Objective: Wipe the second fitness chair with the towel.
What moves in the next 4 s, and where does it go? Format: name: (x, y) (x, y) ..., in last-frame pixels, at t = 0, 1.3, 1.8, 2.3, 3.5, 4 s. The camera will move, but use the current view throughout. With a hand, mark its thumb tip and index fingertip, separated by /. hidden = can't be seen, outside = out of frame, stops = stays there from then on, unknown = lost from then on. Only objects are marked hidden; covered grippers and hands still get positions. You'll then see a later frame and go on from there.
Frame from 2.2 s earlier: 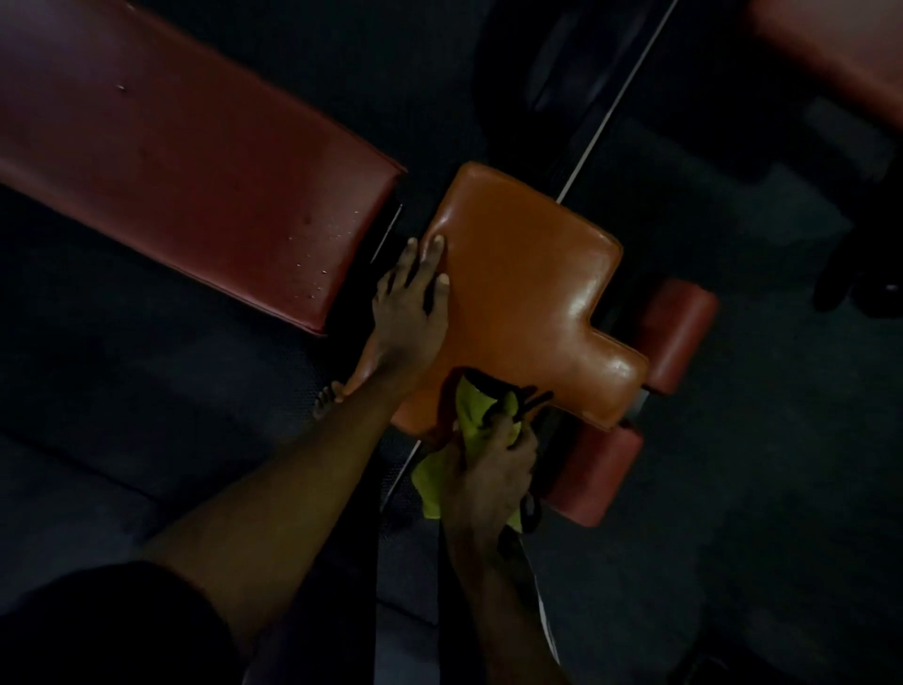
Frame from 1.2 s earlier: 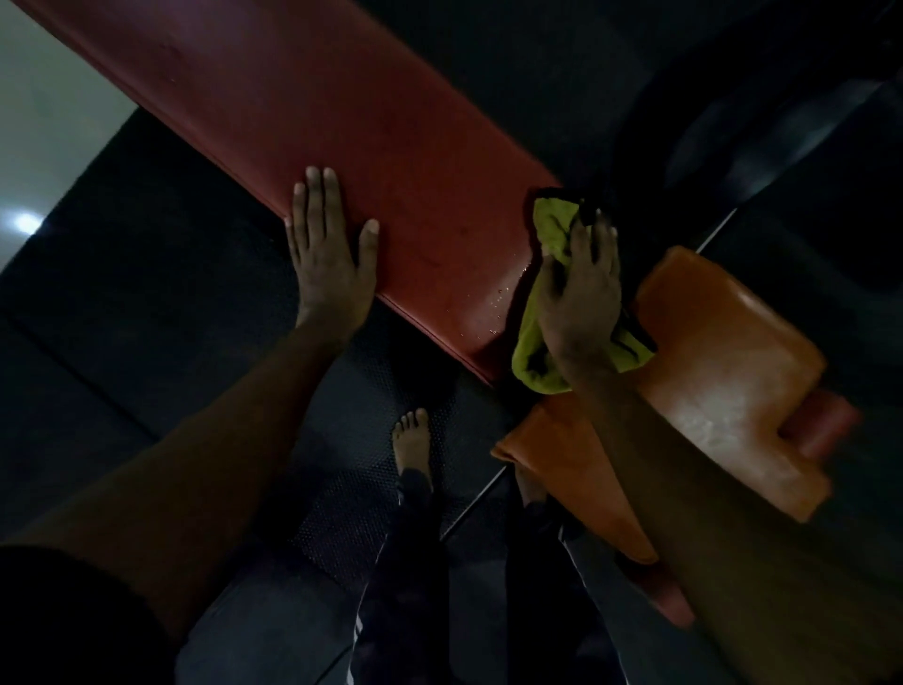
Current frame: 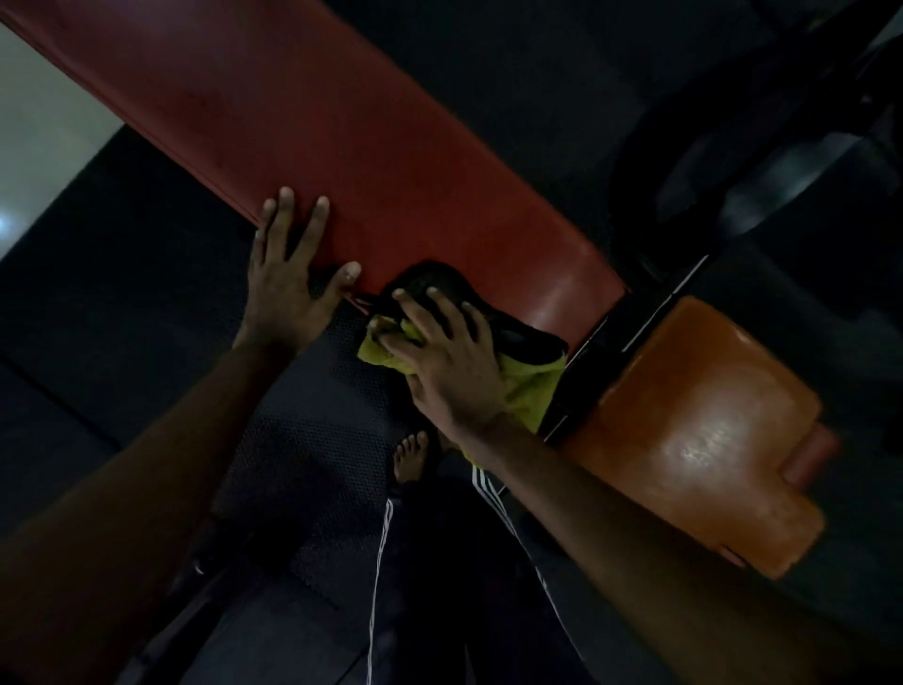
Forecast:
yellow-green towel with black trim: (473, 360) hidden (546, 272) hidden (414, 318) (445, 317)

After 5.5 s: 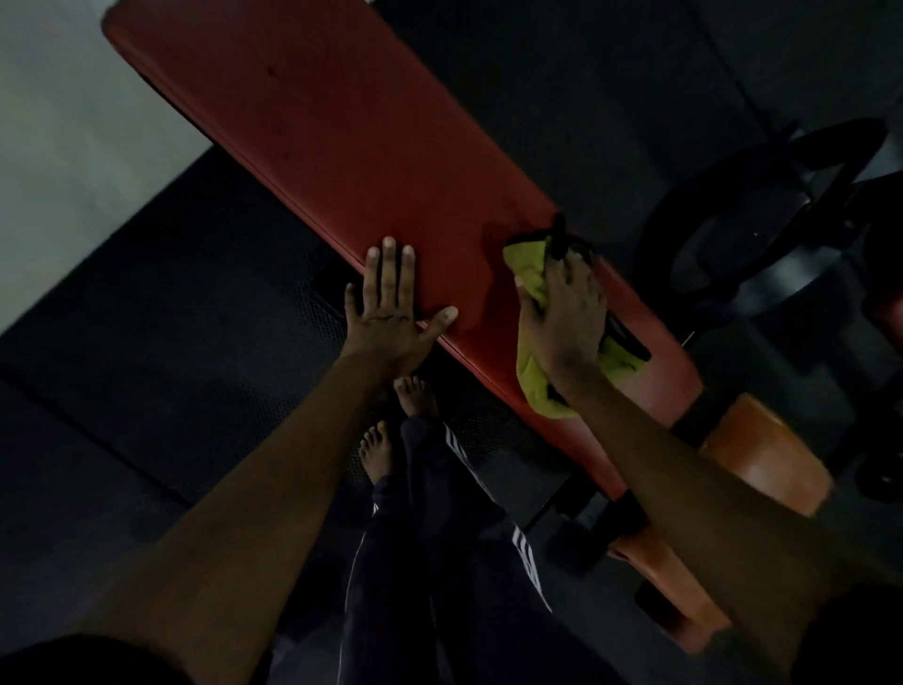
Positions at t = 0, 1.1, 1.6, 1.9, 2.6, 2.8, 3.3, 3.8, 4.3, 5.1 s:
yellow-green towel with black trim: (564, 325) (547, 290) (571, 295) (482, 267) (508, 234) (509, 249) (461, 247) (410, 238) (366, 226) (236, 95)
left hand: (445, 311)/(406, 249) (337, 181)/(263, 144) (337, 181)/(261, 142) (334, 182)/(262, 140) (334, 183)/(265, 141) (337, 185)/(266, 143) (310, 179)/(261, 137) (160, 84)/(145, 27) (77, 29)/(105, 6) (42, 81)/(96, 99)
right hand: (512, 293)/(534, 260) (500, 256)/(522, 216) (531, 252)/(562, 227) (418, 271)/(415, 204) (461, 209)/(489, 168) (455, 209)/(480, 167) (403, 247)/(397, 169) (361, 253)/(319, 187) (330, 250)/(277, 199) (179, 117)/(130, 65)

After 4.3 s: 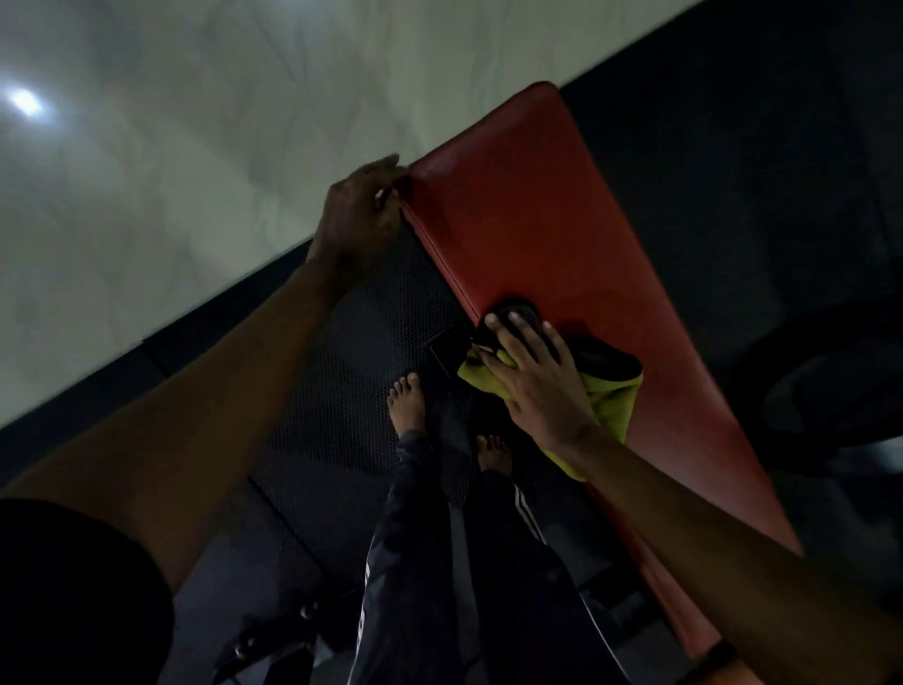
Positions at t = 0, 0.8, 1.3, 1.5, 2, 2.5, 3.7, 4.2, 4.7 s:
yellow-green towel with black trim: (557, 387) (479, 252) (529, 208) (498, 209) (558, 183) (598, 231) (594, 183) (621, 215) (610, 208)
left hand: (385, 198)/(404, 174) (338, 225)/(361, 229) (382, 194)/(385, 182) (394, 185)/(399, 174) (445, 155)/(440, 153) (454, 154)/(437, 159) unknown
right hand: (514, 391)/(485, 342) (424, 257)/(398, 208) (480, 170)/(505, 136) (426, 170)/(448, 141) (515, 126)/(536, 102) (562, 182)/(584, 162) (567, 102)/(559, 126) (592, 139)/(585, 173) (575, 126)/(575, 137)

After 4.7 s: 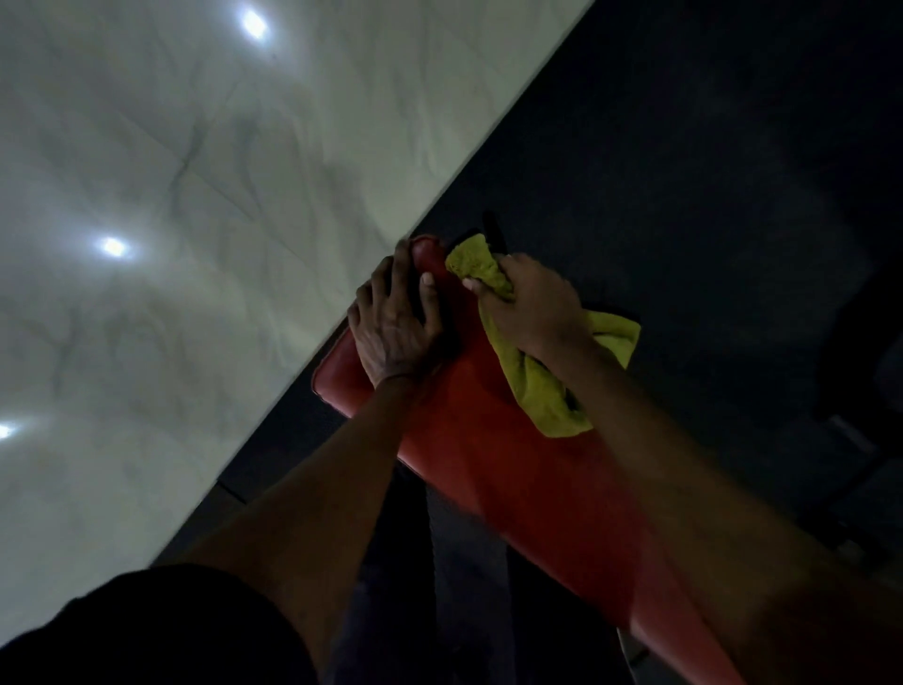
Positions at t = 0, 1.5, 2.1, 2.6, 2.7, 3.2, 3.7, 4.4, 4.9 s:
yellow-green towel with black trim: (536, 336) (416, 407) (477, 464) (528, 546) (535, 558) (571, 507) (628, 471) (672, 506) (722, 534)
left hand: (422, 278)/(398, 247) (360, 294)/(377, 312) (375, 310)/(377, 294) (475, 333)/(492, 287) (488, 324)/(506, 281) (485, 327)/(503, 285) (485, 324)/(504, 284) (626, 406)/(624, 383) (623, 408)/(626, 381)
right hand: (464, 275)/(480, 263) (338, 420)/(329, 397) (407, 465)/(386, 447) (456, 520)/(451, 497) (464, 532)/(461, 508) (531, 441)/(570, 401) (624, 383)/(650, 396) (674, 419)/(690, 424) (743, 451)/(744, 466)

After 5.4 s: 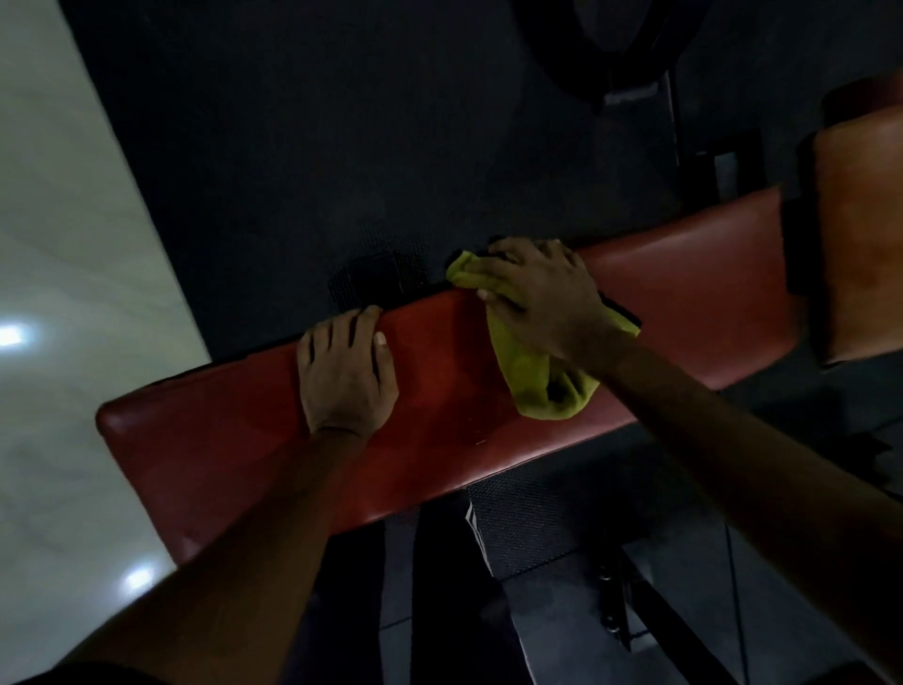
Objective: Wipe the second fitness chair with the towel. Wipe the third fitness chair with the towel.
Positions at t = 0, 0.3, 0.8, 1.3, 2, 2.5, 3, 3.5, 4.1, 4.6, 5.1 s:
yellow-green towel with black trim: (540, 336) (567, 321) (600, 309) (497, 457) (577, 441) (670, 364) (725, 281) (723, 259) (749, 328) (733, 353) (695, 378)
left hand: (371, 337)/(362, 313) (376, 335)/(366, 312) (414, 323)/(404, 304) (404, 305)/(417, 292) (579, 268)/(562, 242) (570, 267)/(562, 241) (583, 279)/(576, 235) (584, 281)/(575, 240) (697, 243)/(708, 207) stops
right hand: (495, 289)/(487, 259) (513, 264)/(523, 259) (560, 253)/(561, 246) (466, 442)/(482, 392) (611, 412)/(656, 407) (665, 331)/(697, 286) (707, 221)/(718, 196) (733, 187)/(728, 177) (790, 283)/(802, 268) (789, 320)/(801, 312) (768, 359)/(766, 375)

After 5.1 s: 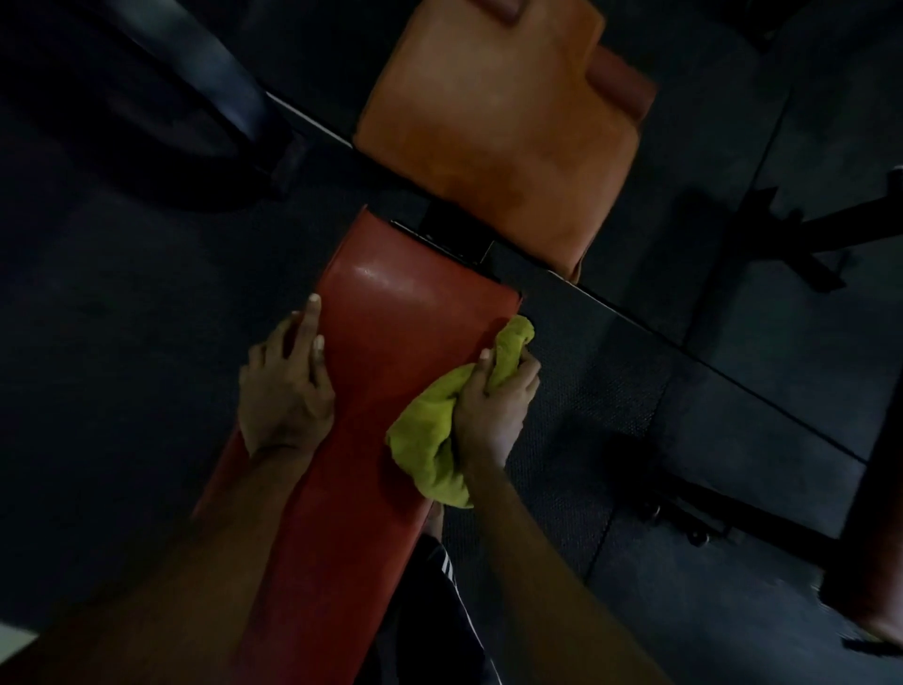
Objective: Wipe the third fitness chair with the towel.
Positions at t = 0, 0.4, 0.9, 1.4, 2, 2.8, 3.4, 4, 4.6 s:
yellow-green towel with black trim: (451, 418) (450, 464) (889, 569) hidden hidden hidden outside outside outside
left hand: (317, 338)/(308, 298) (320, 339)/(310, 298) (524, 304)/(502, 215) unknown
right hand: (488, 350)/(514, 348) (494, 395)/(509, 384) outside unknown

